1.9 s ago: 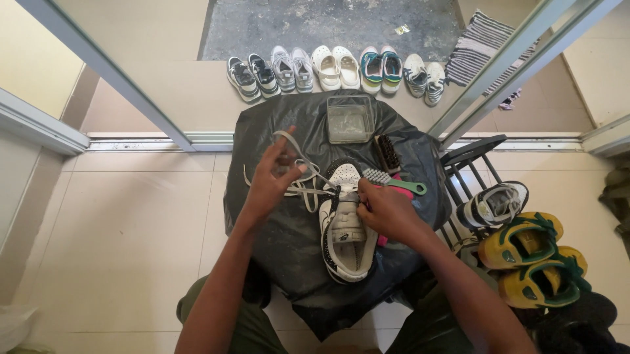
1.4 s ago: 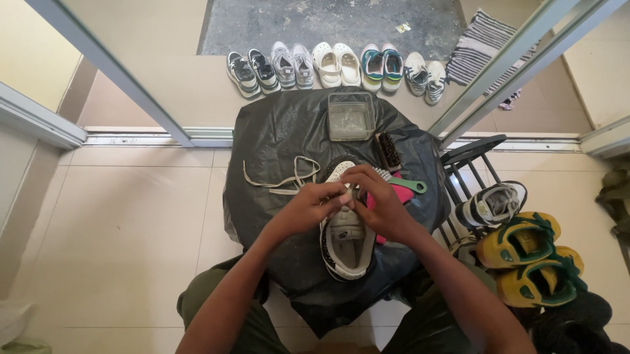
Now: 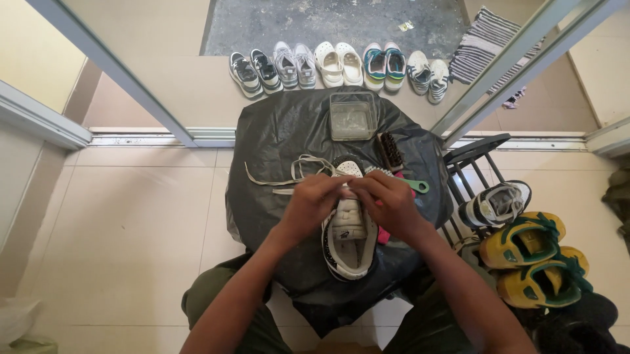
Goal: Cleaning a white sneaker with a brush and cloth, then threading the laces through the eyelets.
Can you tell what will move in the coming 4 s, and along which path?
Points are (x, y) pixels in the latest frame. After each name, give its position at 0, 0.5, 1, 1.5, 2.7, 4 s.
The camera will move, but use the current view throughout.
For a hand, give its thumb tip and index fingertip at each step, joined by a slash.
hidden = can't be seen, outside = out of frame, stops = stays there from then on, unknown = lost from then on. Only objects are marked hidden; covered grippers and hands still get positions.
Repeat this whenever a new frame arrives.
left hand: (346, 189)/(353, 180) (270, 144)/(273, 148) (351, 192)/(358, 182) (352, 199)/(354, 194) (358, 197)/(362, 193) (343, 206)/(362, 190)
right hand: (353, 185)/(347, 184) (390, 166)/(378, 166) (359, 187)/(354, 188) (371, 199)/(370, 195) (370, 192)/(365, 194) (379, 191)/(366, 187)

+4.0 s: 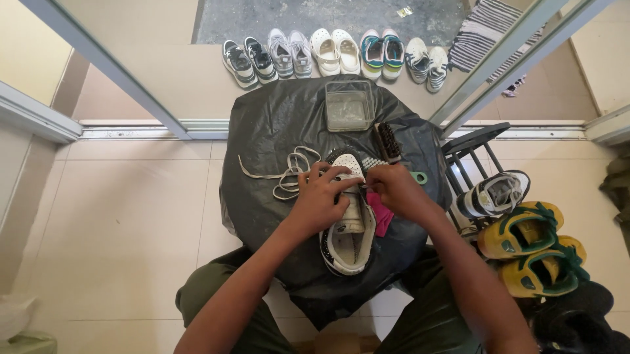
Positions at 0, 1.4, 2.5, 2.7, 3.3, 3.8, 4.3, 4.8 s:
white shoelace: (297, 172) (370, 184) (372, 186) (372, 184) (365, 188) (371, 184) (359, 191) (384, 205)
left hand: (340, 199)/(359, 184) (338, 198)/(332, 160) (337, 198)/(330, 162) (338, 196)/(331, 161) (337, 195)/(331, 162) (338, 195)/(331, 162) (358, 186)/(352, 177) (377, 213)/(377, 210)
right hand: (376, 184)/(364, 181) (408, 184)/(403, 178) (402, 185)/(398, 186) (397, 185)/(385, 173) (402, 194)/(372, 188) (405, 168)/(394, 166) (378, 198)/(343, 162) (404, 152)/(403, 135)

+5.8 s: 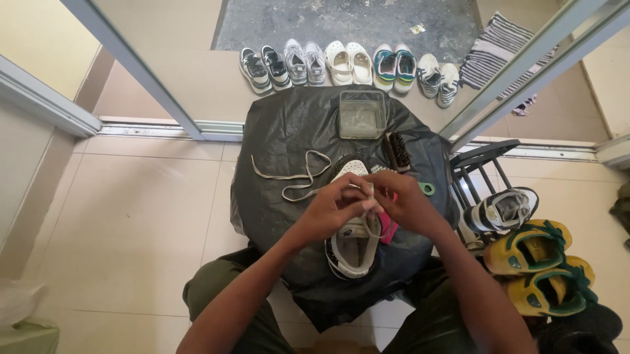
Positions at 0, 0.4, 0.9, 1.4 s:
white shoelace: (366, 211) (387, 207) (394, 212) (381, 201)
left hand: (376, 205)/(375, 192) (385, 228)/(391, 196) (382, 215)/(391, 199) (346, 204)/(342, 188)
right hand: (370, 190)/(358, 176) (431, 148)/(429, 136) (404, 173)/(396, 146) (373, 183)/(365, 181)

